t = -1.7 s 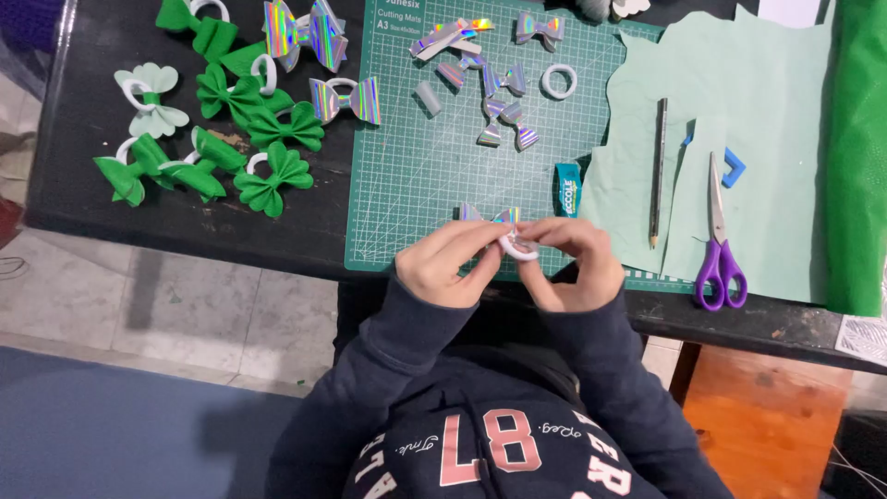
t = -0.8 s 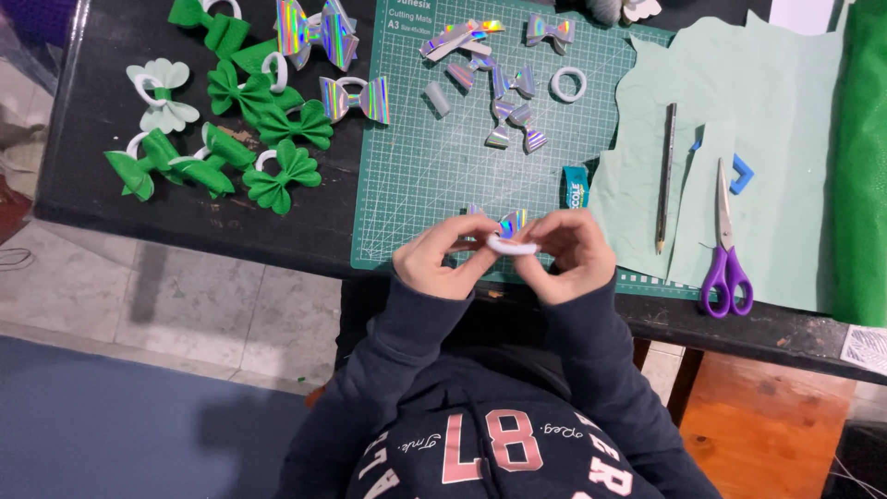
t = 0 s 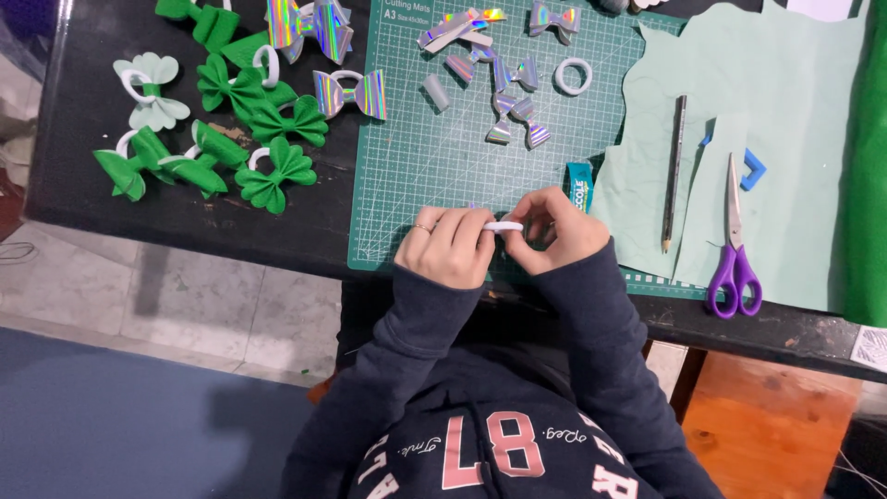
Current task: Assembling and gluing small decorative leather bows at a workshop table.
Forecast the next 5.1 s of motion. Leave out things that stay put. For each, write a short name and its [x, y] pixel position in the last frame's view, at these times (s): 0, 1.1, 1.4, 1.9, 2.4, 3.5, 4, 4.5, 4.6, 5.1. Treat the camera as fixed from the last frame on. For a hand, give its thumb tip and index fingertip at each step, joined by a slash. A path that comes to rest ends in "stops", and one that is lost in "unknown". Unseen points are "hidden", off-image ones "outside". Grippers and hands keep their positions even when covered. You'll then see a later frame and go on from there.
holographic silver bow: hidden [486, 219] [491, 226] [501, 235] stops
small holographic strip: hidden hidden hidden hidden hidden outside [579, 191] [584, 235] [587, 239] [558, 247]
left hand: [483, 228]/[486, 214] [475, 237]/[489, 218] [485, 263]/[488, 223] [487, 276]/[491, 228] [488, 279]/[490, 230] [486, 268]/[485, 229] [483, 271]/[484, 232] stops
right hand: [507, 229]/[524, 213] [503, 231]/[521, 208] [503, 232]/[518, 208] [581, 259]/[591, 236] [670, 168]/[692, 154] [478, 12]/outside [593, 211]/[592, 198] [580, 262]/[584, 249] [579, 262]/[587, 254] [558, 265]/[563, 258]

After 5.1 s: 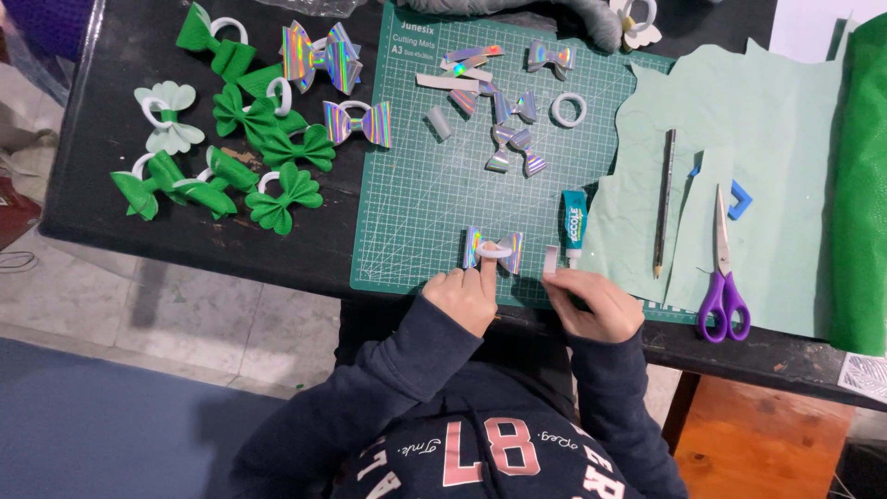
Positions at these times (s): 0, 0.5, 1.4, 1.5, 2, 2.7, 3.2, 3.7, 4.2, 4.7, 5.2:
small holographic strip: [550, 261] [552, 260] [555, 259] [527, 263] [391, 239] [565, 277] [541, 283] stops
left hand: [476, 285]/[484, 245] [476, 285]/[485, 243] [476, 286]/[485, 244] [479, 286]/[485, 246] [490, 292]/[483, 276] [483, 283]/[488, 240] stops
right hand: [550, 278]/[555, 271] [550, 277]/[556, 270] [554, 272]/[563, 254] [539, 255]/[537, 239] [413, 218]/[387, 188] [570, 274]/[575, 267] [550, 282]/[555, 275] stops

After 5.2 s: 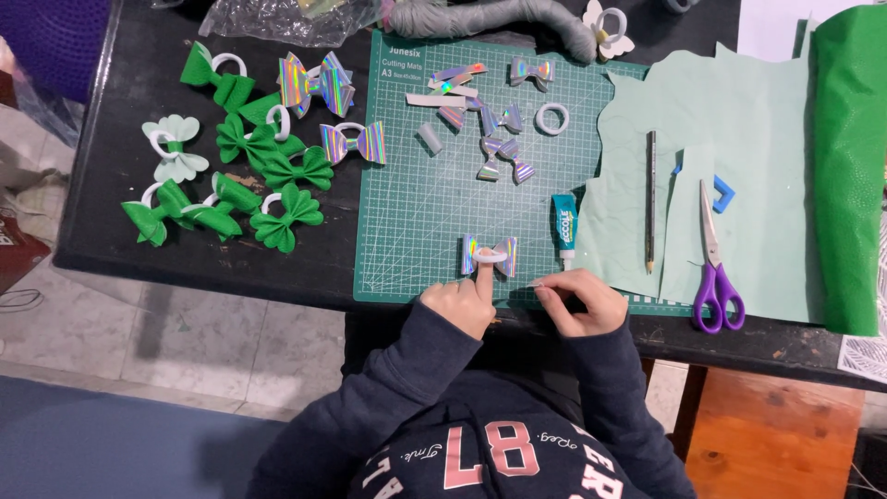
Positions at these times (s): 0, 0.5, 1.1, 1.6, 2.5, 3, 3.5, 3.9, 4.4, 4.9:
small holographic strip: [532, 286] [533, 286] [534, 285] [529, 291] hidden hidden [564, 279] [564, 281] [516, 308] [516, 310]
teal glue tube: [564, 226] [564, 226] [564, 226] [564, 226] [564, 226] [564, 226] [564, 226] [564, 226] [564, 226] [569, 209]
left hand: [473, 293]/[480, 250] [472, 293]/[479, 251] [474, 293]/[481, 252] [473, 293]/[480, 251] [470, 299]/[477, 264] [471, 304]/[468, 293] [472, 291]/[475, 258] [478, 294]/[486, 261] [509, 298]/[514, 288] [512, 295]/[511, 291]
right hand: [542, 287]/[546, 279] [542, 289]/[545, 281] [543, 289]/[546, 281] [541, 287]/[543, 281] [509, 307]/[507, 294] [506, 311]/[501, 296] [574, 284]/[574, 274] [572, 294]/[589, 277] [556, 279]/[563, 264] [573, 228]/[582, 220]

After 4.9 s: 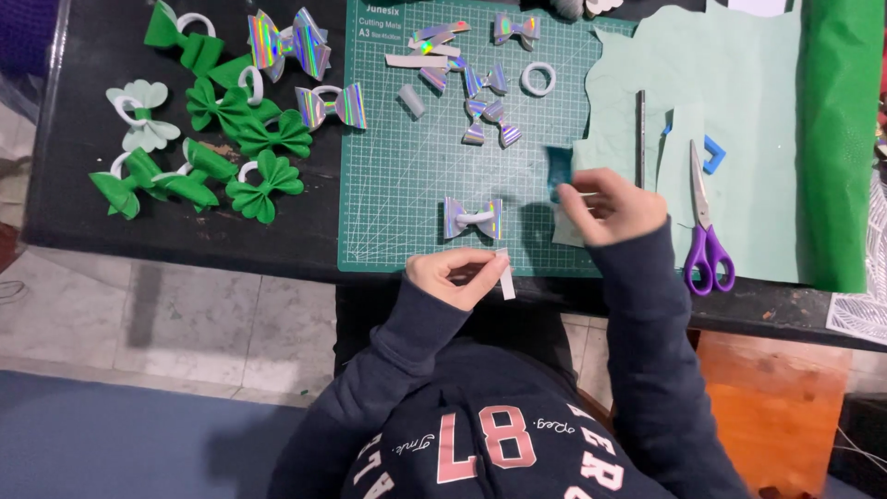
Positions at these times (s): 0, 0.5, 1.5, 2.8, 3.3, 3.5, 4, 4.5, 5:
white elastic hair tie: [475, 216] [475, 216] [475, 216] [475, 216] [475, 216] [475, 216] [479, 221] [517, 253] [504, 261]
holographic silver bow: [474, 219] [474, 219] [474, 219] [474, 219] [474, 219] [474, 219] [478, 221] [507, 251] [504, 246]
small holographic strip: [506, 277] [503, 271] [493, 265] [491, 261] [500, 252] [515, 266] [533, 207] [537, 193] [521, 190]
teal glue tube: [560, 172] [590, 228] [562, 247] [564, 246] [551, 180] stops
left hand: [501, 262]/[500, 258] [496, 260]/[497, 260] [488, 256]/[486, 254] [489, 253]/[486, 253] [492, 249]/[495, 233] [500, 262]/[503, 246] [464, 246]/[457, 199] [512, 289]/[476, 223] [498, 250]/[498, 241]
right hand: [564, 191]/[573, 183] [582, 229]/[577, 227] [548, 243]/[554, 233] [547, 232]/[553, 234] [543, 227]/[536, 219] [522, 260]/[522, 254] [547, 225]/[545, 210] [538, 227]/[553, 198] [525, 236]/[534, 202]

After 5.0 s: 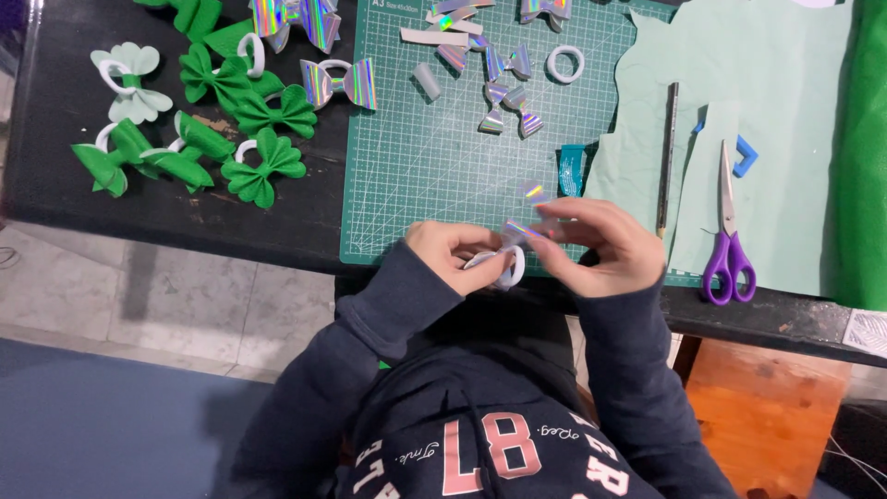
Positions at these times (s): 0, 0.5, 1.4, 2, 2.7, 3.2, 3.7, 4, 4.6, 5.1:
white elastic hair tie: [510, 266] [514, 249] [522, 251] [526, 252] [526, 253] [523, 251] [518, 254] [514, 256] [516, 286] hidden
holographic silver bow: [510, 249] [517, 236] [524, 238] [526, 238] [530, 238] [531, 236] [527, 242] [524, 245] [532, 273] [550, 307]
small holographic strip: [535, 195] [546, 249] [537, 252] [540, 248] [544, 248] [551, 245] [555, 244] [551, 245] [530, 239] [521, 271]
left hand: [505, 260]/[506, 248] [495, 250]/[507, 229] [497, 255]/[507, 232] [502, 254]/[509, 232] [507, 246]/[509, 232] [510, 238]/[507, 218] [510, 243]/[512, 225] [509, 249]/[512, 224] [516, 277]/[520, 255] [531, 298]/[536, 286]
right hand: [537, 245]/[549, 209] [562, 253]/[565, 241] [537, 244]/[547, 236] [534, 243]/[544, 236] [537, 244]/[547, 236] [537, 242]/[556, 226] [539, 241]/[554, 223] [536, 245]/[554, 225] [533, 267]/[553, 240] [545, 295]/[549, 277]

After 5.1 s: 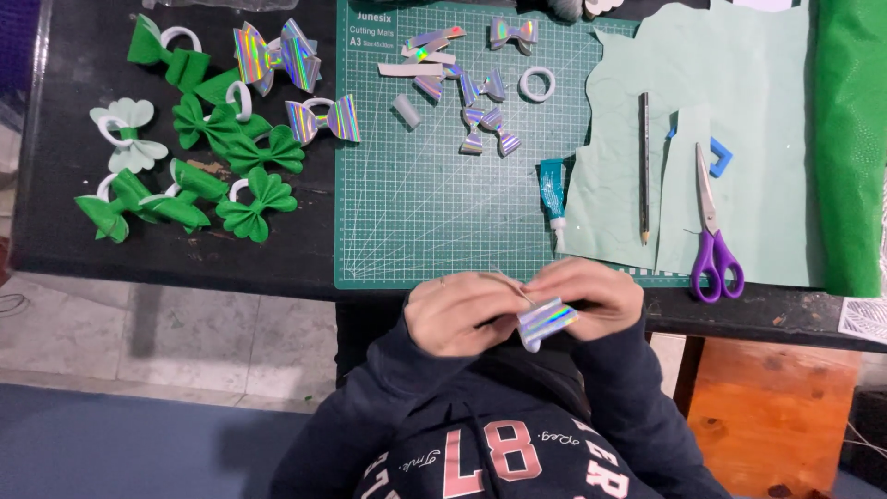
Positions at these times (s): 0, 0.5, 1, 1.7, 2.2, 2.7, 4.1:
white elastic hair tie: hidden hidden hidden [527, 305] [525, 280] [521, 273] [499, 257]
holographic silver bow: [542, 316] [538, 343] [530, 338] [542, 281] [539, 255] [539, 252] [514, 266]
small holographic strip: [510, 284] [510, 335] [509, 339] [497, 285] [500, 273] hidden hidden
left hand: [520, 310]/[522, 298] [505, 342]/[523, 332] [511, 326]/[500, 337] [513, 284]/[504, 267] [509, 267]/[502, 256] [508, 271]/[511, 257] [501, 271]/[506, 258]
right hand: [535, 305]/[538, 287] [539, 333]/[543, 324] [553, 330]/[540, 326] [535, 285]/[545, 270] [530, 267]/[561, 229] [524, 261]/[571, 238] [530, 265]/[560, 246]

